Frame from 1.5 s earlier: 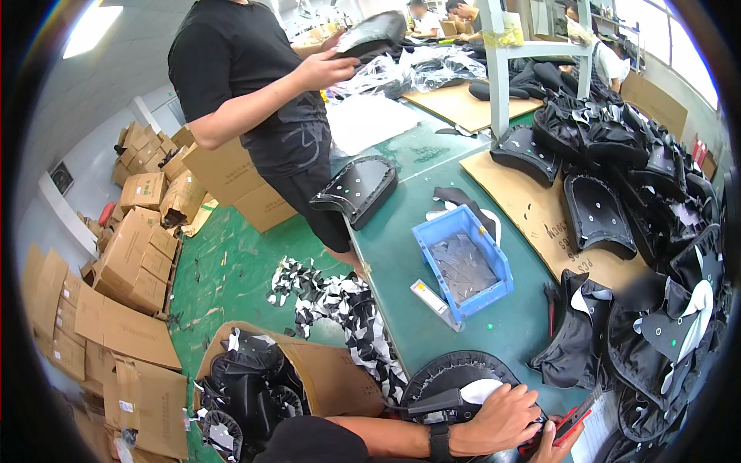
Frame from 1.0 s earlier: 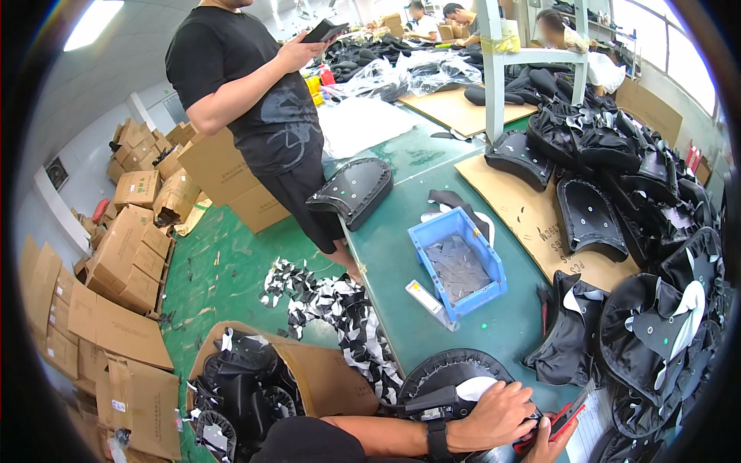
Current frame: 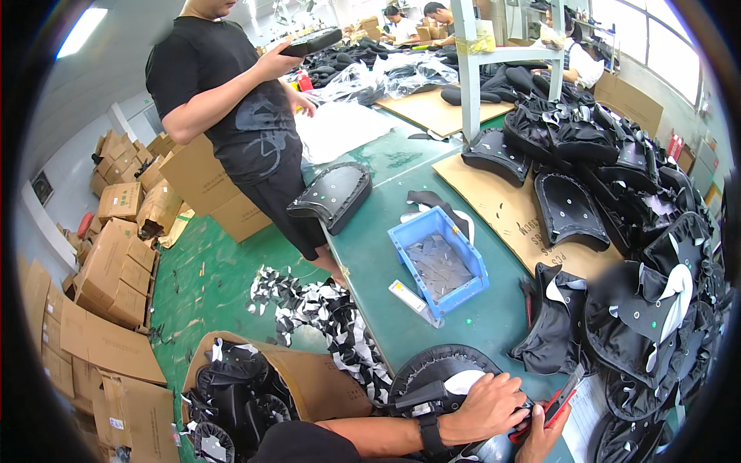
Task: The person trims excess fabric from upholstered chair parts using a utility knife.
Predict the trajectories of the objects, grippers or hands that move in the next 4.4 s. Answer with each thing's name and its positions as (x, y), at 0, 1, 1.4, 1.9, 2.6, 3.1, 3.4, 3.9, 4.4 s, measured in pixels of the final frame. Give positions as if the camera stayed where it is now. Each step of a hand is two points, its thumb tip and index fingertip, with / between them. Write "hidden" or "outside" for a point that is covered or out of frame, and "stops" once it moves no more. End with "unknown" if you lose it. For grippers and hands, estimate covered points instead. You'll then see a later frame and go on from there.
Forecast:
red utility knife: (558, 404) (550, 442) (529, 432) (515, 436) (500, 448) outside outside outside outside
black upholstered chair pad: (446, 388) (465, 395) (463, 397) (488, 394) (497, 384) (458, 395) (464, 393) (463, 390) (444, 409)
left hand: (524, 411)/(513, 406) (507, 421)/(503, 412) (506, 418)/(498, 414) (512, 392)/(495, 391) (538, 381)/(511, 385) (455, 453)/(454, 436) (459, 454)/(459, 436) (482, 437)/(471, 425) (475, 412)/(468, 399)
right hand: (540, 405)/(546, 404) (537, 450)/(560, 428) (519, 454)/(537, 421) (500, 451)/(531, 424) (489, 456)/(507, 430) outside outside outside outside/(520, 455)

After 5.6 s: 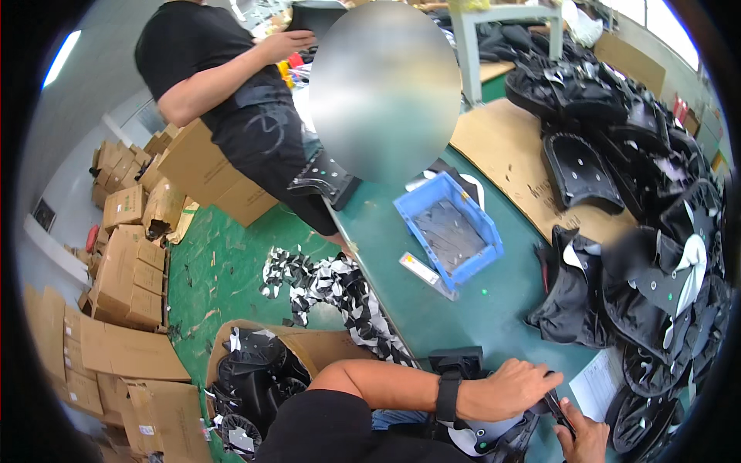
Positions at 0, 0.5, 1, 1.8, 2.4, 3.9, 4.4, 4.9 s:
red utility knife: (559, 417) (548, 406) (578, 394) (566, 387) (566, 407) (554, 440) (541, 431) (536, 428)
black upholstered chair pad: (492, 426) (482, 425) (485, 418) (480, 422) (470, 423) (484, 412) (487, 406) (370, 194)
left hand: (540, 398)/(531, 393) (524, 401)/(510, 396) (525, 393)/(509, 392) (544, 386)/(539, 380) (528, 395)/(521, 391) (355, 366)/(356, 360) (451, 417)/(453, 391) (331, 208)/(354, 200)
right hand: (559, 429)/(566, 401) (546, 430)/(559, 396) (558, 416)/(574, 377) (541, 396)/(571, 379) (550, 425)/(576, 394) (527, 444)/(540, 446) (516, 436)/(531, 431) (516, 436)/(531, 425)

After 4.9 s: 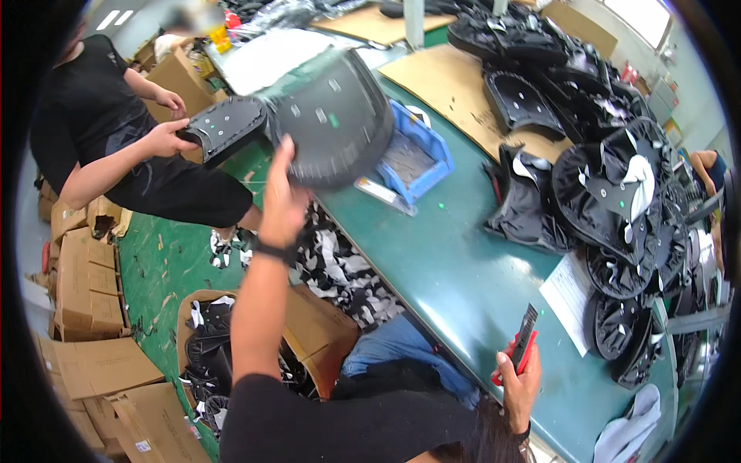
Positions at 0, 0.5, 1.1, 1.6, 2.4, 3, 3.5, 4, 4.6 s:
red utility knife: (520, 345) (516, 318) (593, 258) (541, 334) (535, 367) (530, 372) (519, 368) (525, 338) (534, 318)
black upholstered chair pad: (328, 119) (388, 87) (388, 87) hidden hidden hidden hidden hidden hidden
black upholstered chair pad: (530, 203) (530, 203) (498, 262) (488, 316) (502, 308) (511, 300) (491, 313) (486, 300) (504, 275)
left hand: (288, 138)/(309, 132) (466, 228)/(463, 222) (448, 261)/(438, 228) (478, 341)/(499, 319) (500, 320)/(509, 314) (508, 322)/(491, 314) (505, 337)/(497, 329) (507, 317)/(497, 307) (503, 261)/(487, 259)
right hand: (502, 355)/(513, 343) (504, 323)/(516, 309) (583, 262)/(595, 245) (527, 343)/(543, 319) (534, 388)/(533, 351) (519, 390)/(527, 352) (513, 390)/(529, 354) (522, 359)/(534, 325) (531, 334)/(537, 300)

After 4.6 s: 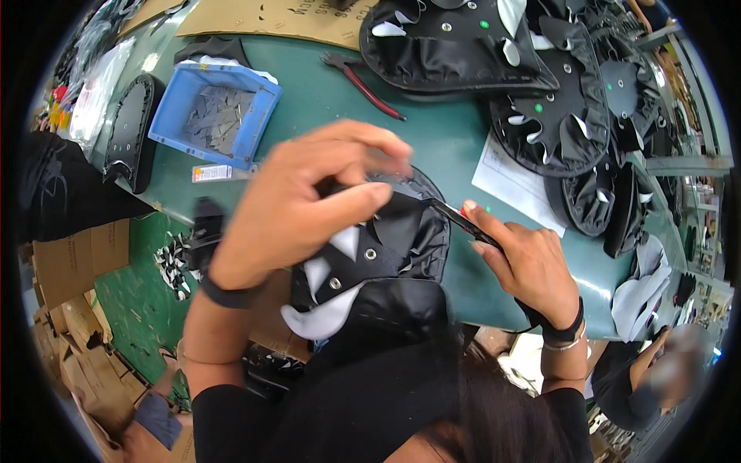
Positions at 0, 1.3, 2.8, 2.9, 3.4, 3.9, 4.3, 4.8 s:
red utility knife: (475, 230) (484, 282) (462, 301) (469, 288) (472, 286) (471, 246) (466, 291) (492, 152)
black upholstered chair pad: (368, 249) (360, 233) (375, 232) (356, 228) (351, 231) (375, 277) (374, 270) (264, 81)
black and white fabric strip: hidden hidden (396, 182) (400, 249) (392, 245) (397, 222) (239, 249) (233, 234)
left hand: (380, 197)/(356, 204) (444, 232)/(420, 224) (407, 66)/(397, 115) (458, 210)/(423, 206) (424, 226)/(385, 224) (390, 203)/(382, 227) (68, 266)/(109, 270) (164, 173)/(208, 152)
right hand: (480, 251)/(469, 206) (493, 300)/(488, 257) (468, 317)/(458, 277) (478, 304)/(467, 264) (472, 313)/(474, 269) (478, 273)/(476, 227) (457, 316)/(477, 272) (465, 170)/(487, 132)

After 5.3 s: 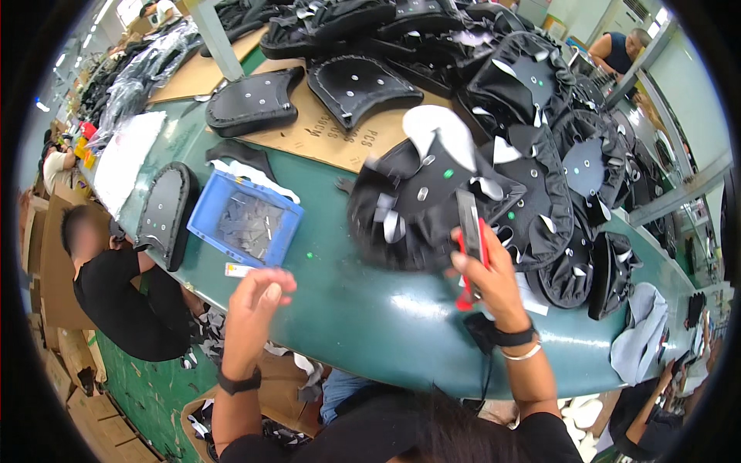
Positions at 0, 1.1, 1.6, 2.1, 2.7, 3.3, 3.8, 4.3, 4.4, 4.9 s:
red utility knife: (471, 245) (460, 336) (481, 364) (470, 337) (478, 351) (473, 344) (474, 359) (480, 387) (483, 386) (481, 355)
black upholstered chair pad: (426, 199) (400, 347) (395, 345) (388, 340) (398, 329) (392, 328) (394, 326) (387, 317) (384, 315) (380, 314)
left hand: (282, 292)/(293, 289) (407, 350)/(405, 343) (444, 360)/(425, 349) (439, 336)/(425, 327) (409, 302)/(390, 303) (422, 277)/(405, 279) (429, 286)/(406, 287) (438, 307)/(411, 313) (439, 315)/(411, 318) (452, 317)/(431, 315)
right hand: (454, 258)/(453, 235) (472, 359)/(443, 326) (488, 384)/(472, 350) (478, 356)/(467, 320) (479, 371)/(480, 334) (468, 361)/(477, 323) (468, 374)/(473, 339) (472, 398)/(475, 365) (473, 393)/(477, 361) (470, 369)/(481, 330)

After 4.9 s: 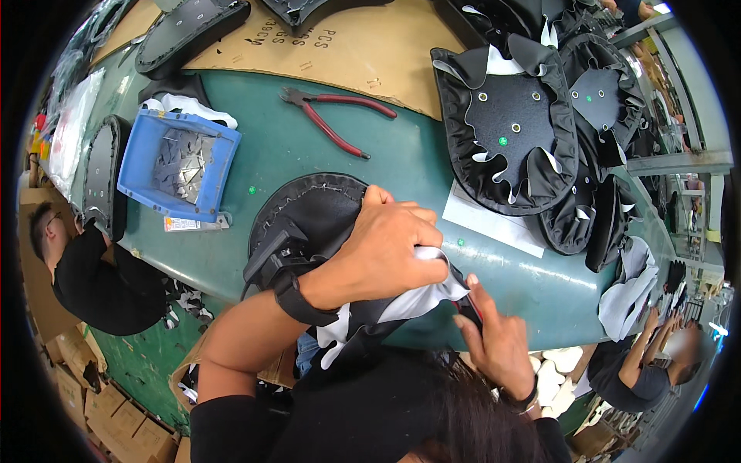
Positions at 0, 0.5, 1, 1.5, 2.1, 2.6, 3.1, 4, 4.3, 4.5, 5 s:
red utility knife: (469, 308) (458, 260) (451, 264) (459, 294) (452, 302) (439, 278) (452, 262) (469, 264) (457, 256) (456, 248) (454, 237)
black upholstered chair pad: (347, 255) (344, 263) (350, 266) (336, 241) (340, 243) (351, 240) (346, 233) hidden (79, 186) (82, 213) (71, 226)
black and white fabric strip: (399, 295) (385, 298) (380, 279) (398, 288) (377, 257) (298, 223) (238, 323) hidden hidden hidden hidden
left hand: (436, 265)/(409, 263) (433, 216)/(405, 220) (425, 202)/(391, 214) (413, 268)/(407, 252) (388, 223)/(362, 219) (201, 108)/(219, 138) (193, 378)/(195, 366) (45, 249)/(55, 238) (98, 186)/(115, 185) (111, 191)/(123, 191) (109, 183)/(118, 185)
right hand: (456, 323)/(470, 277) (455, 279)/(463, 234) (446, 285)/(453, 242) (465, 313)/(456, 270) (452, 326)/(460, 283) (430, 290)/(454, 244) (426, 274)/(447, 256) (450, 271)/(464, 236) (436, 258)/(450, 230) (436, 252)/(446, 227) (434, 247)/(443, 220)

